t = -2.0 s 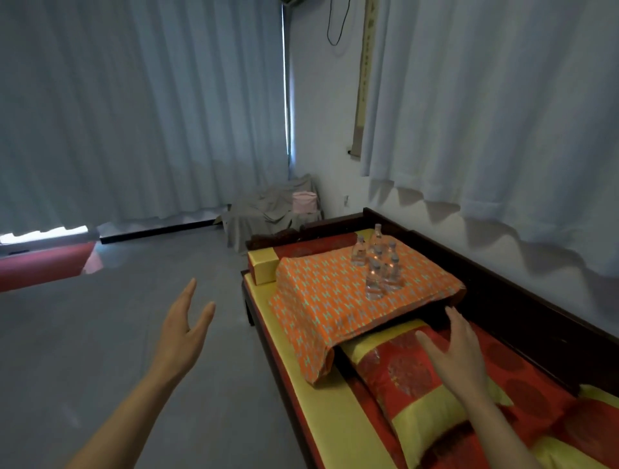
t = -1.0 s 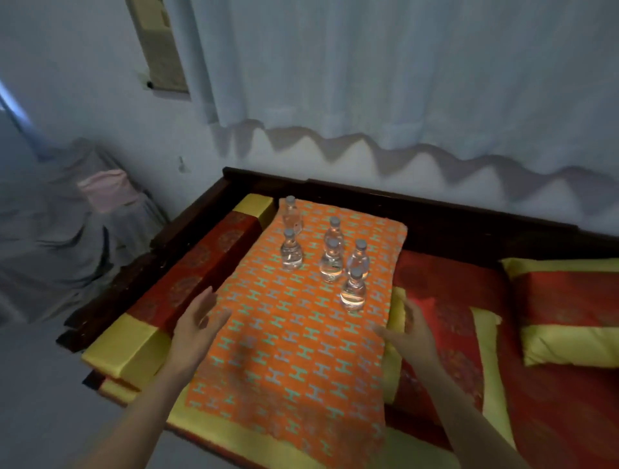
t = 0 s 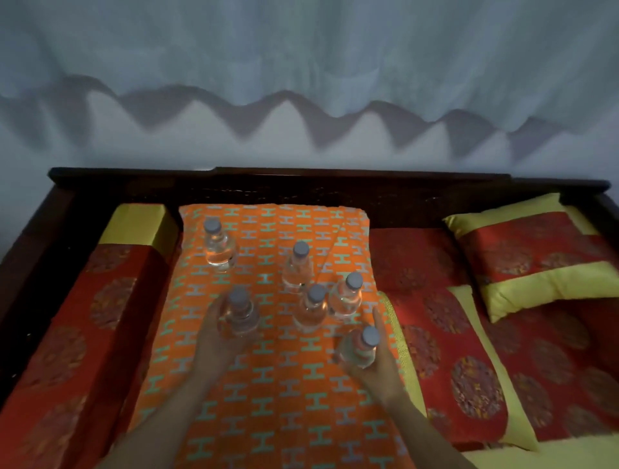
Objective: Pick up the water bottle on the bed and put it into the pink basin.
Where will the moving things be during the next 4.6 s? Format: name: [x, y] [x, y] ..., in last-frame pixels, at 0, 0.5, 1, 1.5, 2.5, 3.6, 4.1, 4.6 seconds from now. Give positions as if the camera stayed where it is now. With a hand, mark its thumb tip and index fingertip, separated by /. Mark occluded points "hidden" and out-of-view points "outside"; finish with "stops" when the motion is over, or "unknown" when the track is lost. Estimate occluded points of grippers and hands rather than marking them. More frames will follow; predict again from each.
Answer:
clear water bottle with gray cap: [240, 312] [242, 308] [241, 320] [281, 327] outside outside outside outside
clear water bottle with gray cap: [361, 347] [362, 345] [360, 334] [426, 356] outside outside outside outside
left hand: [263, 339]/[234, 297] [263, 326]/[244, 303] [257, 335]/[244, 308] [300, 350]/[284, 306] outside outside outside outside
right hand: [336, 362]/[375, 308] [344, 358]/[361, 334] [344, 356]/[362, 322] [403, 376]/[424, 341] outside outside outside outside

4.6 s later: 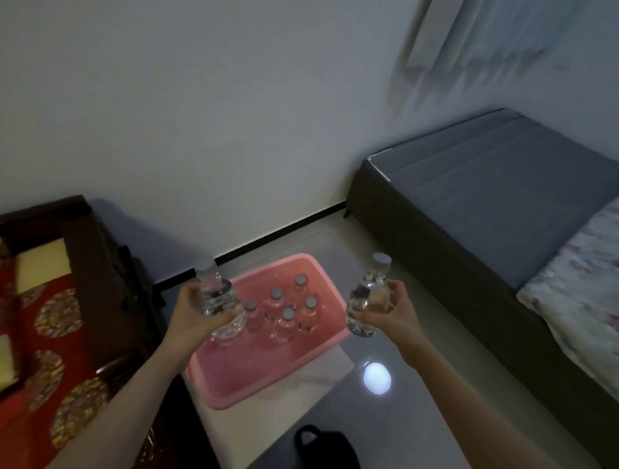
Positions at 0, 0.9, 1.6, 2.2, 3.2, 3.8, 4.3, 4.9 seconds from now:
clear water bottle with gray cap: [219, 302] [231, 336] [236, 341] [237, 334] [235, 331] [243, 356] hidden hidden
clear water bottle with gray cap: [369, 297] [257, 328] [259, 332] [261, 328] [258, 324] [269, 341] hidden hidden
left hand: [240, 318]/[211, 291] [244, 349]/[225, 336] [250, 348]/[227, 338] [243, 346]/[242, 333] [244, 338]/[237, 319] outside unknown
right hand: [353, 318]/[373, 286] [262, 344]/[258, 317] [258, 340]/[254, 325] [271, 332]/[260, 329] [255, 326]/[254, 309] [165, 199]/[172, 156] unknown

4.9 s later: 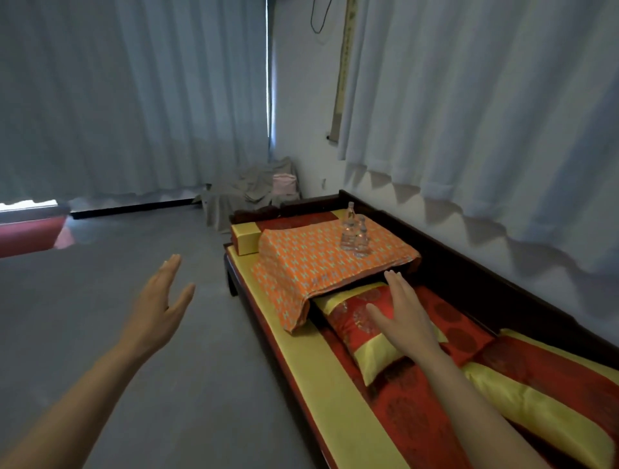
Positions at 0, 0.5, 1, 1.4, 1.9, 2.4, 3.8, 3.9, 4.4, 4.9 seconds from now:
clear water bottle with gray cap: [349, 238] [349, 238] [349, 238] [349, 238] [349, 238] [349, 238] [351, 235] [353, 237] [373, 295] [437, 457]
clear water bottle with gray cap: [362, 242] [362, 242] [362, 242] [362, 242] [362, 242] [362, 242] [350, 255] [349, 261] [323, 359] outside
left hand: [191, 289]/[177, 259] [216, 201]/[209, 190] [255, 185]/[257, 183] [314, 213]/[317, 209] [342, 232]/[347, 226] [344, 238]/[353, 232] [347, 234]/[349, 231] [348, 236]/[350, 233] [363, 293]/[370, 290] [416, 453]/[435, 445]
right hand: [366, 302]/[387, 267] [336, 232]/[355, 221] [327, 222]/[343, 219] [343, 234]/[361, 236] [353, 238]/[372, 239] [352, 240]/[367, 238] [347, 245]/[348, 256] [345, 250]/[347, 263] [323, 335]/[325, 363] outside

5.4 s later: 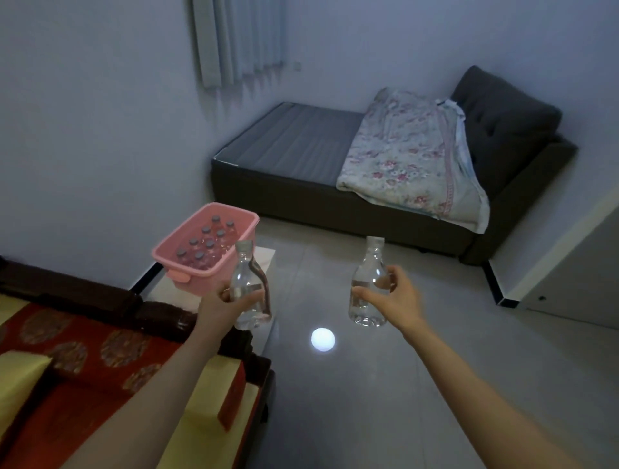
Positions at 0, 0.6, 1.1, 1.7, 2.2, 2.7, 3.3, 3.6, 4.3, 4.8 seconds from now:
clear water bottle with gray cap: [249, 287] [254, 199] [206, 186] [209, 215] [226, 228] [232, 233] stops
clear water bottle with gray cap: [369, 284] [329, 180] [257, 163] [237, 200] [235, 217] [241, 228] [238, 231] [241, 231] [239, 223] [241, 224]
left hand: [260, 295]/[248, 294] [264, 202]/[249, 202] [215, 185]/[196, 195] [221, 217]/[201, 220] [237, 233]/[222, 230] [241, 241]/[222, 236] [238, 243]/[232, 240] [236, 245]/[235, 236] [230, 242]/[228, 239] [232, 242]/[231, 241]
right hand: [354, 291]/[376, 275] [321, 187]/[329, 177] [253, 170]/[255, 165] [237, 209]/[233, 198] [241, 225]/[229, 220] [251, 229]/[233, 231] [244, 230]/[234, 235] [242, 231]/[231, 239] [242, 227]/[235, 230] [241, 225]/[237, 232]

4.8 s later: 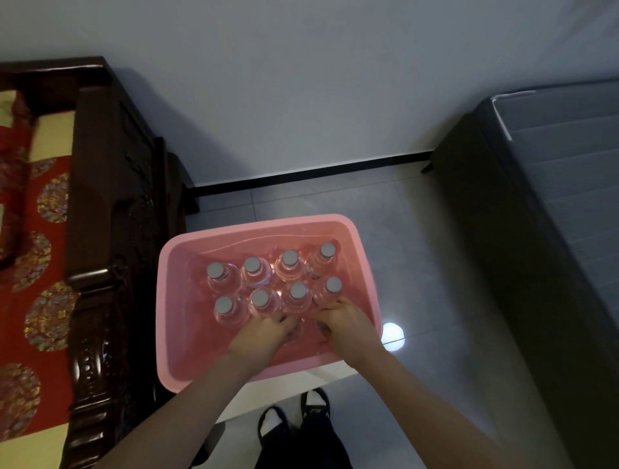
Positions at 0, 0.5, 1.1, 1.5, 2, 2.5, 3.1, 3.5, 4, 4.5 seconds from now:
clear water bottle with gray cap: [289, 330] [287, 343] hidden hidden hidden hidden hidden hidden hidden hidden
left hand: [284, 329]/[291, 320] [274, 289]/[272, 264] unknown
right hand: [327, 321]/[313, 319] [357, 285]/[355, 263] outside unknown

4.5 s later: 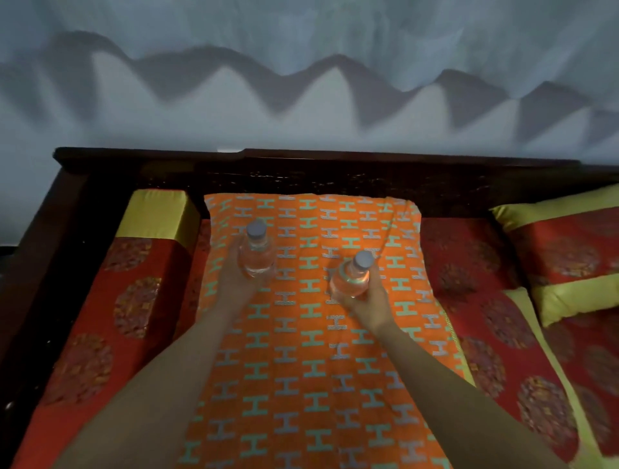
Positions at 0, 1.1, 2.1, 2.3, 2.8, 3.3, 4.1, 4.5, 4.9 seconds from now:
clear water bottle with gray cap: [256, 250] [277, 245] outside outside outside outside outside outside outside
clear water bottle with gray cap: [352, 276] [442, 285] hidden hidden hidden hidden outside outside outside
left hand: [279, 270]/[248, 233] [294, 262]/[280, 243] outside outside outside outside outside outside outside
right hand: [332, 296]/[354, 260] [427, 304]/[453, 275] unknown

